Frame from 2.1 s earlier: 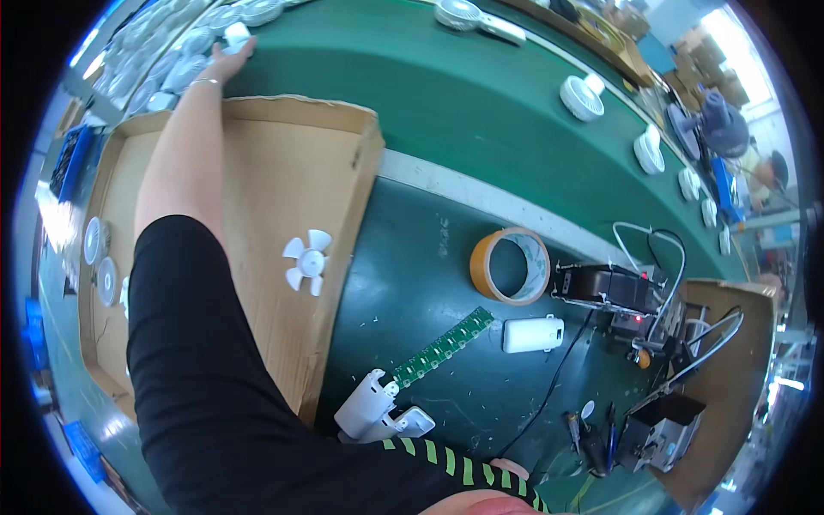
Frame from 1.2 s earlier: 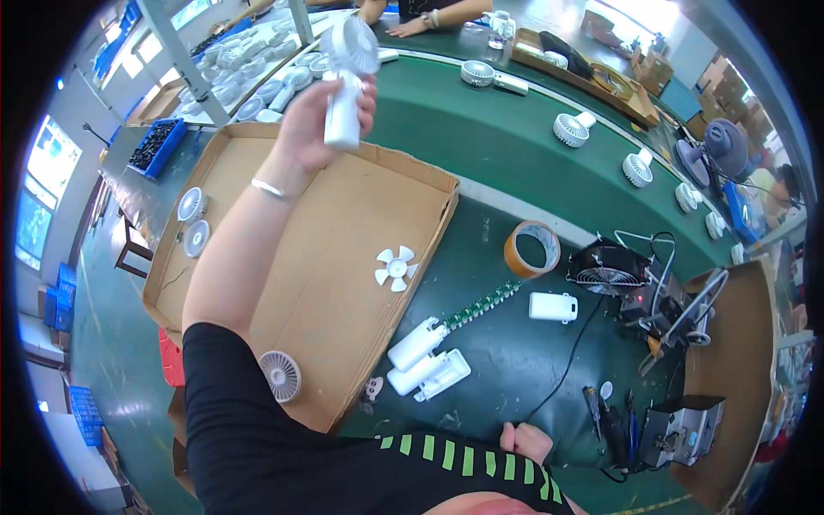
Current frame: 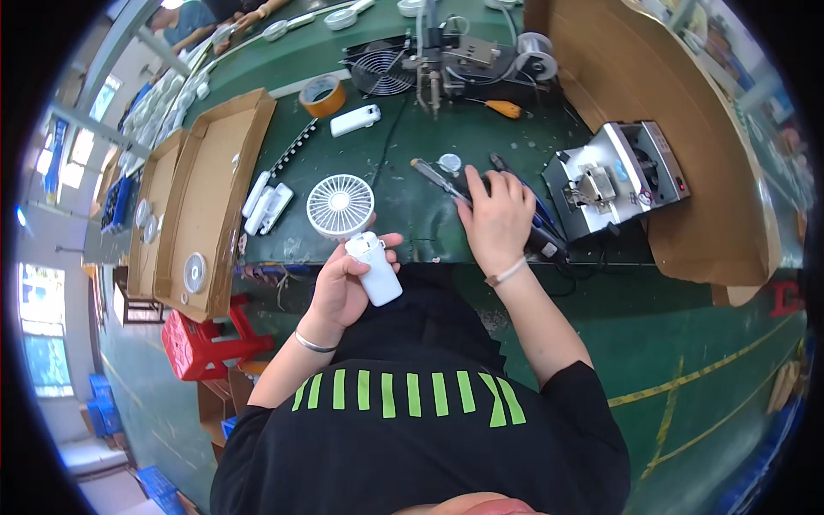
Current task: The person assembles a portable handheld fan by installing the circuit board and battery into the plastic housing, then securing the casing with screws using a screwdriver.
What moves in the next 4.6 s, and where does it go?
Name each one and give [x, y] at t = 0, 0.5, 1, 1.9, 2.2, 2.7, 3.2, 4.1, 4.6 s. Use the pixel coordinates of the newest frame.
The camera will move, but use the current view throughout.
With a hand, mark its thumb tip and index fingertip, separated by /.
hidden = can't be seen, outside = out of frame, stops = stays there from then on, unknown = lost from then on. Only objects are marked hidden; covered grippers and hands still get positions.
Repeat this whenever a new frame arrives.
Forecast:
white handheld fan: [352, 228] [369, 206] [377, 197] [396, 213] [403, 217] [400, 215] [385, 205] [386, 219] [387, 225]
white fan handle cover: [375, 270] [402, 248] [438, 207] [471, 177] stops
left hand: [363, 268]/[377, 218] [376, 205]/[397, 195] [383, 190]/[402, 182] [402, 215]/[424, 216] [408, 224]/[431, 238] [396, 227]/[414, 242] [385, 215]/[413, 206] [383, 227]/[413, 231] [382, 231]/[409, 233]
right hand: [466, 201]/[474, 169] [495, 187]/[500, 162] [417, 213]/[443, 179] [431, 226]/[418, 210] [442, 227]/[435, 213] [430, 235]/[422, 217] [415, 252]/[403, 236] [415, 241]/[402, 223] [418, 250]/[399, 235]

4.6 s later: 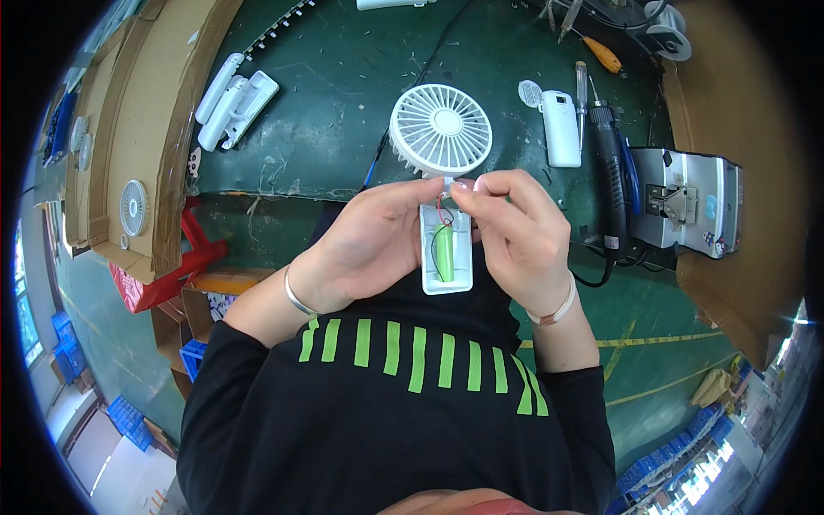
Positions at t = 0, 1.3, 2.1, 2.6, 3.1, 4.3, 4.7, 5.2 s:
white handheld fan: [444, 167] [425, 152] [427, 152] [402, 131] [398, 136] [398, 144] stops
clear-handled screwdriver: [581, 100] [581, 100] [581, 100] [596, 92] [567, 199] [540, 210] [541, 202] [545, 184]
left hand: [434, 175]/[476, 189] [446, 201]/[474, 171] [414, 174]/[468, 192] [407, 144]/[445, 143] [418, 160]/[456, 153] [429, 177]/[455, 161] [427, 176]/[455, 163] [426, 171]/[457, 163]
right hand: [479, 211]/[464, 191] [442, 213]/[499, 168] [589, 164]/[598, 148] [593, 127]/[597, 135] [522, 198]/[528, 185] [485, 197]/[501, 178] [482, 197]/[503, 177] [488, 185]/[505, 167]

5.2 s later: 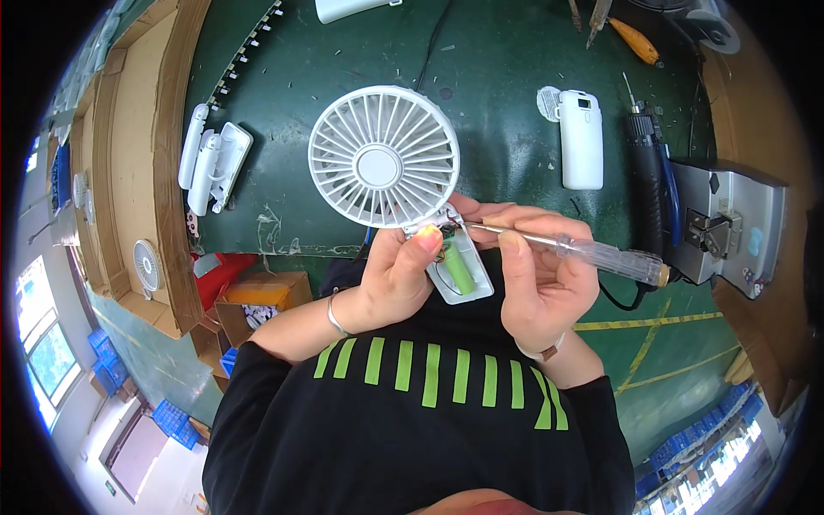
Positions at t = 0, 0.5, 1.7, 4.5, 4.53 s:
white handheld fan: [399, 191] [398, 191] [411, 184] [433, 183] [432, 183]
clear-handled screwdriver: [569, 248] [567, 268] [573, 249] [579, 265] [579, 267]
left hand: [428, 228]/[468, 201] [426, 231]/[466, 205] [419, 213]/[466, 201] [443, 222]/[482, 209] [443, 222]/[483, 210]
right hand: [502, 239]/[522, 220] [495, 249]/[511, 228] [507, 233]/[523, 218] [517, 244]/[533, 232] [515, 245]/[532, 234]

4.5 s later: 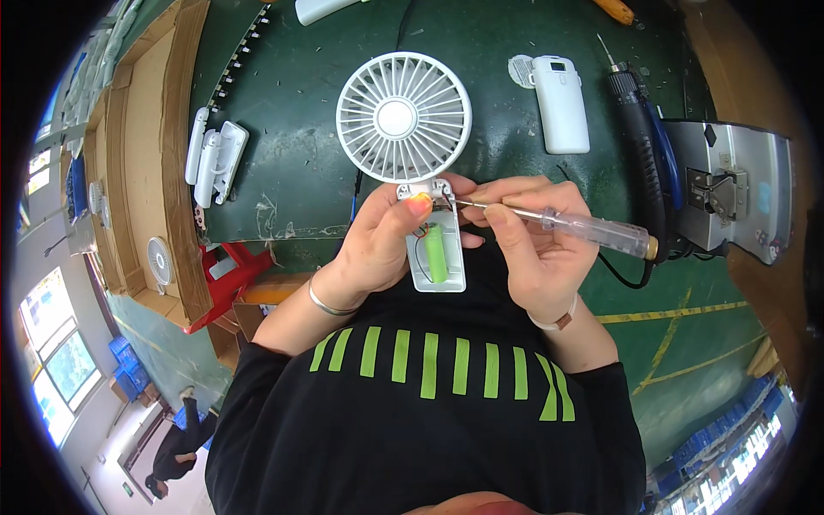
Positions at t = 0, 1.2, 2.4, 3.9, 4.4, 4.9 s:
white handheld fan: [411, 157] [434, 172] [435, 175] [390, 163] [386, 159] [383, 159]
clear-handled screwdriver: [556, 221] [540, 163] [559, 188] [509, 282] [500, 280] [496, 274]
left hand: [421, 192]/[466, 182] [438, 207]/[474, 188] [440, 211]/[476, 196] [418, 193]/[460, 177] [409, 189]/[456, 174] [412, 187]/[454, 173]
right hand: [496, 210]/[512, 196] [498, 188]/[502, 188] [502, 207]/[507, 202] [466, 234]/[483, 228] [463, 234]/[477, 228] [460, 223]/[473, 217]

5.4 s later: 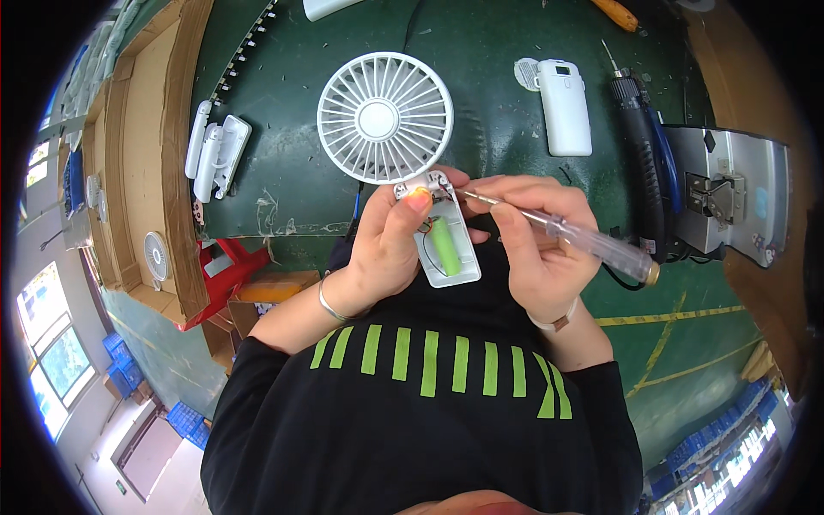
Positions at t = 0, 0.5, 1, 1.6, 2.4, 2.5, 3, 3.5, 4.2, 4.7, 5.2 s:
white handheld fan: [399, 157] [400, 156] [406, 157] [412, 159] [384, 183] [383, 185] [410, 181] [429, 188] [394, 173] [405, 195] [406, 190]
clear-handled screwdriver: [561, 230] [561, 214] [558, 222] [552, 177] [605, 108] stops
left hand: [418, 191]/[460, 176] [423, 191]/[463, 178] [420, 191]/[464, 185] [427, 191]/[471, 183] [428, 222]/[464, 176] [426, 225]/[460, 177] [432, 230]/[458, 190] [440, 239]/[451, 215] [419, 210]/[459, 188] [449, 245]/[476, 194] [446, 235]/[476, 185]
right hand: [503, 209]/[515, 191] [499, 206]/[506, 191] [491, 209]/[492, 201] [498, 192]/[500, 181] [464, 218]/[465, 206] [462, 218]/[460, 206] [464, 216]/[459, 207] [467, 237]/[476, 229] [499, 273]/[508, 271] [479, 234]/[484, 228] [474, 232]/[480, 224]

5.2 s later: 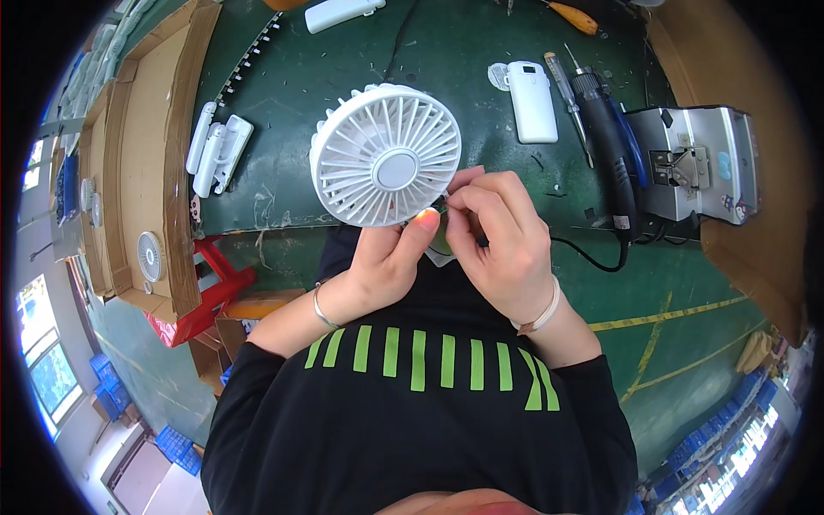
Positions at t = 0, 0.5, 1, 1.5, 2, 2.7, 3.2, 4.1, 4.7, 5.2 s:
white handheld fan: [395, 175] [409, 176] [383, 158] [372, 156] [357, 151] [365, 146] [369, 149] [405, 155] [382, 178] [384, 175]
white fan handle cover: [532, 102] [532, 102] [532, 102] [532, 102] [540, 109] [410, 197] [408, 210] [439, 233] [384, 254] [408, 249]
black electric screwdriver: [609, 148] [609, 148] [609, 148] [609, 148] [609, 148] [609, 148] [609, 148] [613, 148] [668, 195] [664, 201]
blue-handled cutting pliers: [633, 144] [633, 144] [633, 144] [633, 144] [633, 144] [633, 144] [633, 144] [633, 144] [583, 124] [565, 80]
left hand: [432, 214]/[457, 170] [428, 221]/[441, 194] [406, 182]/[446, 166] [383, 179]/[421, 162] [375, 170]/[405, 144] [402, 172]/[399, 132] [402, 184]/[406, 140] [418, 215]/[446, 153] [396, 244]/[433, 186] [425, 228]/[441, 200]
right hand: [458, 213]/[462, 202] [461, 211]/[467, 202] [480, 258]/[491, 250] [516, 165]/[522, 161] [536, 145]/[561, 116] [428, 236]/[434, 195] [429, 244]/[439, 206] [653, 227]/[610, 200] [742, 330]/[731, 247] [739, 240]/[580, 149]

